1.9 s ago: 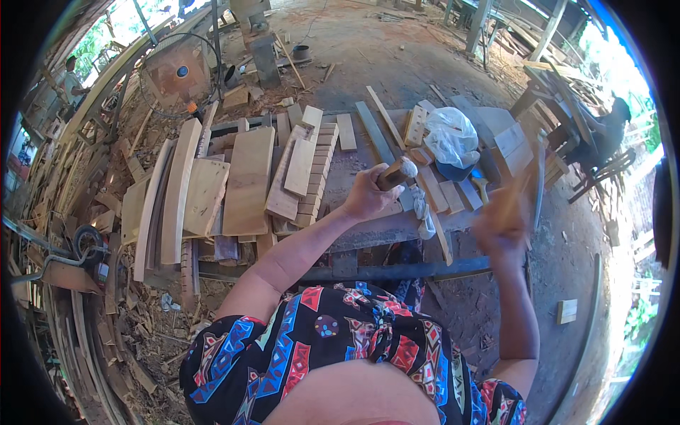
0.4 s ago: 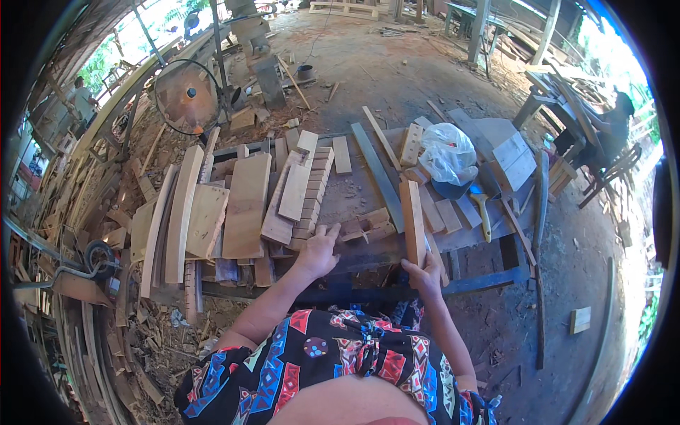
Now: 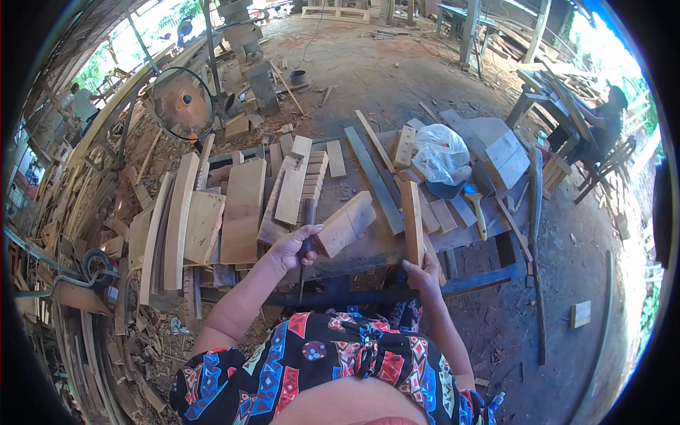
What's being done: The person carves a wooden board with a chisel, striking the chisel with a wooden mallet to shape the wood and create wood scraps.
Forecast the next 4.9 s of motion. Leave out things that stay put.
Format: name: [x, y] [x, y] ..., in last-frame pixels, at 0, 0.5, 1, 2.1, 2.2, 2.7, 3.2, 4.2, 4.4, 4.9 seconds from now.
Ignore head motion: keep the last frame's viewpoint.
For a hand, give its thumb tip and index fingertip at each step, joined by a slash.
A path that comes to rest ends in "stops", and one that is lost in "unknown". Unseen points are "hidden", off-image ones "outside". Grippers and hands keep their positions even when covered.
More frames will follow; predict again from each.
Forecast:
wooden-handled chisel: [306, 244] [338, 239] [336, 243] [337, 186] [342, 192] [349, 194] [370, 196] [346, 203] [339, 208] [338, 225]
long wooden block mallet: [412, 224] [412, 221] [409, 223] [409, 219] [410, 222] [455, 173] [480, 140] [415, 159] [415, 160] [419, 208]
short wooden board with mortise holes: [346, 223] [358, 225] [357, 231] [362, 228] stops
left hand: [321, 229]/[325, 233] [334, 260]/[337, 234] [332, 259]/[334, 237] [361, 192]/[353, 197] [363, 196]/[354, 202] [368, 199]/[362, 202] [378, 205]/[374, 203] [364, 209]/[357, 205] [360, 214]/[352, 213] [364, 226]/[351, 229]
right hand: [405, 262]/[410, 255] [405, 259]/[410, 251] [402, 262]/[407, 252] [403, 259]/[408, 250] [403, 261]/[408, 252] [447, 240]/[454, 218] [458, 237]/[466, 206] [414, 209]/[417, 202] [415, 207]/[424, 201] [417, 243]/[437, 235]

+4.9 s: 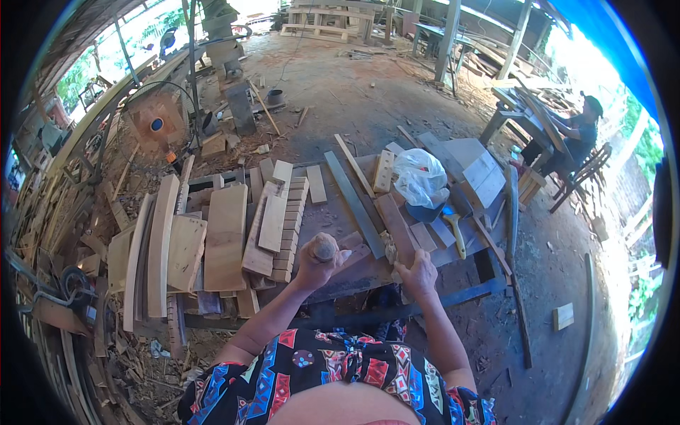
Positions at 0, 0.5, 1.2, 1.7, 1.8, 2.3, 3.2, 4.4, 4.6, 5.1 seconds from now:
wooden-handled chisel: [322, 251] [328, 261] [357, 276] [370, 279] [374, 278] [398, 286] [399, 284] [366, 257] [363, 262] [368, 246]
left hand: [347, 252]/[335, 255] [351, 262]/[338, 264] [336, 280]/[332, 254] [320, 284]/[320, 263] [320, 284]/[321, 264] [322, 284]/[321, 263] [322, 278]/[323, 260] [319, 279]/[322, 263] [319, 280]/[322, 265] [318, 273]/[316, 241]
right hand: [397, 265]/[415, 256] [398, 262]/[417, 251] [346, 283]/[354, 266] [368, 295]/[374, 276] [383, 293]/[390, 277] [425, 291]/[426, 284] [420, 286]/[422, 281] [362, 263]/[373, 248] [361, 271]/[371, 254] [372, 251]/[382, 236]

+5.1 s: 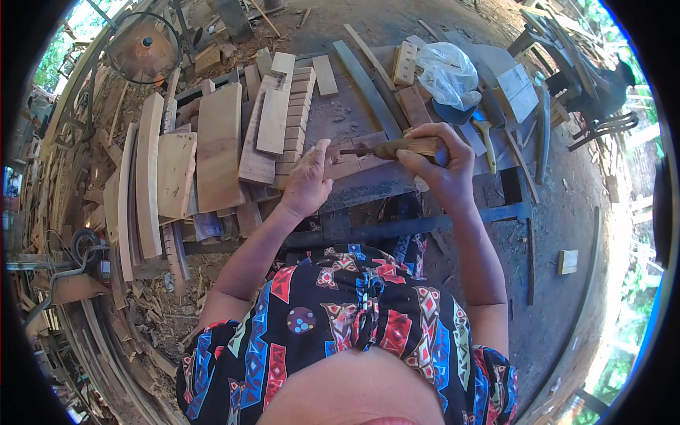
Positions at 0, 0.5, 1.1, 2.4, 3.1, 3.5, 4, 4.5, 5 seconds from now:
wooden-handled chisel: [397, 149] [378, 141] [353, 121] [373, 123] [360, 123] [285, 117] [292, 109] [308, 102] [326, 95]
long wooden block mallet: [414, 109] [414, 109] [414, 109] [589, 118] [440, 120] [389, 165] [390, 167] [389, 166] outside
short wooden board with mortise holes: [356, 156] [356, 156] [356, 156] [356, 156] [356, 156] [347, 184] [346, 164] stops
left hand: [330, 180]/[327, 143] [330, 181]/[327, 140] [368, 132]/[362, 117] [384, 139]/[381, 131] [376, 134]/[368, 129] [308, 109]/[301, 116] [312, 99]/[308, 94] [323, 95]/[319, 99] [352, 106]/[343, 108]
right hand: [403, 156]/[414, 137] [377, 146]/[389, 126] [396, 158]/[414, 115] [499, 191]/[514, 155] [437, 201]/[447, 179] [389, 210]/[409, 204] [388, 211]/[409, 205] [388, 211]/[410, 204] [426, 107]/[445, 82]

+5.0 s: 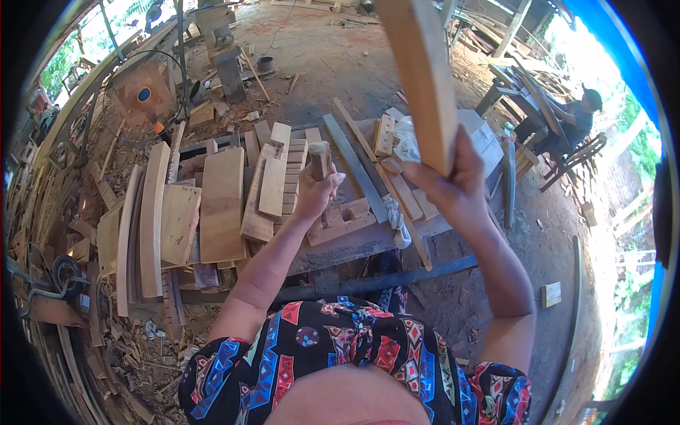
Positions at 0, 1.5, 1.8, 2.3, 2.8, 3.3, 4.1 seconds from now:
wooden-handled chisel: [320, 165] [310, 173] [306, 174] [342, 168] [322, 176] [323, 174] [357, 177]
long wooden block mallet: [422, 76] [373, 141] [361, 217] [363, 215] [359, 215] [358, 216] [499, 159]
left hand: [341, 175]/[334, 176] [333, 174]/[328, 175] [326, 176]/[320, 177] [358, 187]/[359, 184] [331, 170]/[336, 172] [339, 177]/[332, 176] [366, 188]/[357, 184]
right hand: [401, 176]/[415, 155] [390, 207]/[401, 194] [366, 255]/[385, 249] [363, 253]/[382, 244] [363, 255]/[381, 246] [361, 255]/[380, 245] [441, 216]/[454, 200]

